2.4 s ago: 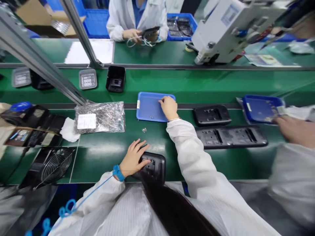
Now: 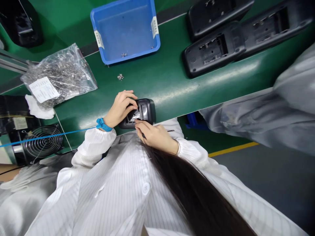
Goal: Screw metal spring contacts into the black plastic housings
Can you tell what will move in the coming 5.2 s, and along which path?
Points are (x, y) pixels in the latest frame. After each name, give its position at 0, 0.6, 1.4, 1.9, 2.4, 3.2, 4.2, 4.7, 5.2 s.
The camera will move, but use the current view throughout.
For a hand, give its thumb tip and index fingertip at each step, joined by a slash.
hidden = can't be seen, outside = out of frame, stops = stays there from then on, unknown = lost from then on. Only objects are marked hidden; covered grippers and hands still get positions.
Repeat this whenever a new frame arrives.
black plastic housing: (139, 113) (142, 115) (148, 111) (149, 111) (148, 112) (150, 110) (85, 43) outside outside
black plastic housing: hidden hidden hidden hidden hidden hidden (225, 76) (200, 94) (130, 123)
small black screwdriver: (143, 135) (149, 132) (152, 99) (147, 91) (147, 106) (147, 122) (159, 105) hidden hidden
left hand: (136, 107)/(136, 107) (139, 109)/(140, 106) (145, 107)/(147, 91) (143, 106)/(147, 91) stops
right hand: (138, 130)/(136, 127) (142, 127)/(142, 127) (170, 59)/(158, 80) (153, 54)/(144, 70) (135, 93)/(136, 106) (130, 143)/(142, 138) (155, 101)/(154, 103) (186, 104)/(185, 103) (153, 43)/(153, 49)

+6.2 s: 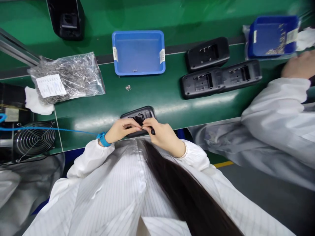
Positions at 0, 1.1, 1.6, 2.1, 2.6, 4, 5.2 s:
black plastic housing: (138, 121) (143, 120) (142, 121) (143, 120) (142, 120) (144, 116) outside
small black screwdriver: (152, 130) (150, 134) (151, 134) (162, 113) (158, 101) (173, 116) (144, 96)
left hand: (141, 130)/(141, 130) (141, 115)/(141, 113) (142, 117)/(146, 104) (145, 116)/(149, 104) (145, 116)/(148, 102) (145, 124)/(144, 106) (111, 74)/(109, 72)
right hand: (148, 128)/(143, 123) (145, 129)/(142, 128) (145, 129)/(142, 127) (148, 115)/(139, 114) (167, 84)/(147, 87) (159, 115)/(161, 122) (140, 83)/(138, 84)

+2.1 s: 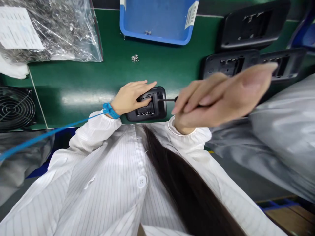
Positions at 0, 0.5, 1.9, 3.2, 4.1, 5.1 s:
black plastic housing: (147, 104) (151, 107) (146, 98) outside stops
small black screwdriver: (180, 100) (174, 82) (183, 105) (154, 72) (170, 30) (176, 34)
left hand: (149, 100)/(156, 84) (150, 100)/(156, 82) (148, 110)/(152, 86) (109, 26)/(107, 22) (123, 18)/(125, 17) (158, 29)/(155, 33)
right hand: (163, 100)/(145, 97) (200, 56)/(162, 58) (169, 102)/(166, 110) (152, 50)/(148, 53) (166, 22)/(164, 20) (172, 29)/(167, 20)

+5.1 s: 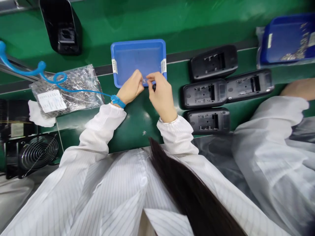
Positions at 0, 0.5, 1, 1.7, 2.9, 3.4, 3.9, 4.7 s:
small black screwdriver: (154, 87) (148, 85) (142, 83) (140, 80) (153, 92) (152, 91) (151, 90) (154, 92)
small metal spring contact: (144, 133) (143, 129) (133, 75) hidden hidden hidden hidden hidden
left hand: (143, 82)/(142, 84) (138, 77)/(138, 76) (133, 74)/(134, 77) (126, 67)/(125, 83) (136, 97)/(137, 91) unknown
right hand: (150, 85)/(146, 80) (143, 126)/(146, 126) (136, 79)/(134, 71) (133, 77)/(131, 77) (142, 90)/(141, 89) unknown

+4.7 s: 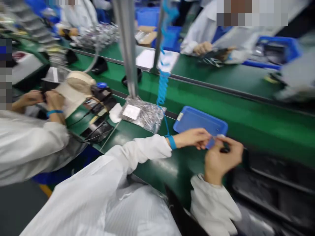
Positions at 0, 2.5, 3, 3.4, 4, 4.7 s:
small black screwdriver: (224, 150) (223, 149) (218, 144) (214, 141) (216, 140) (211, 139)
left hand: (213, 138)/(209, 139) (211, 143)/(205, 136) (212, 136)/(205, 133) (202, 131)/(204, 128) (208, 123)/(204, 123) (198, 122)/(204, 113)
right hand: (218, 143)/(217, 141) (210, 140)/(208, 140) (206, 137)/(205, 136) (205, 132)/(204, 131) (206, 128)/(206, 128) (209, 134)/(210, 128)

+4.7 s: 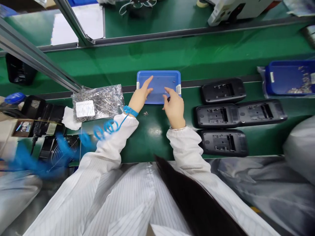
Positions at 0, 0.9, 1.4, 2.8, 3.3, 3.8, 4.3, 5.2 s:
small black screwdriver: (168, 99) (152, 115) (151, 117) (144, 115) (149, 117) (151, 119) (149, 124) (142, 124)
left hand: (152, 89)/(153, 77) (148, 115)/(147, 114) (139, 118)/(141, 114) (140, 117)/(138, 115) (141, 119)/(140, 119) (144, 121)/(142, 123) (144, 122)/(138, 129) (139, 117)/(136, 125)
right hand: (165, 95)/(163, 89) (148, 115)/(146, 113) (146, 117)/(142, 113) (140, 116)/(138, 114) (139, 119)/(139, 118) (145, 121)/(142, 116) (148, 127)/(141, 123) (144, 122)/(137, 118)

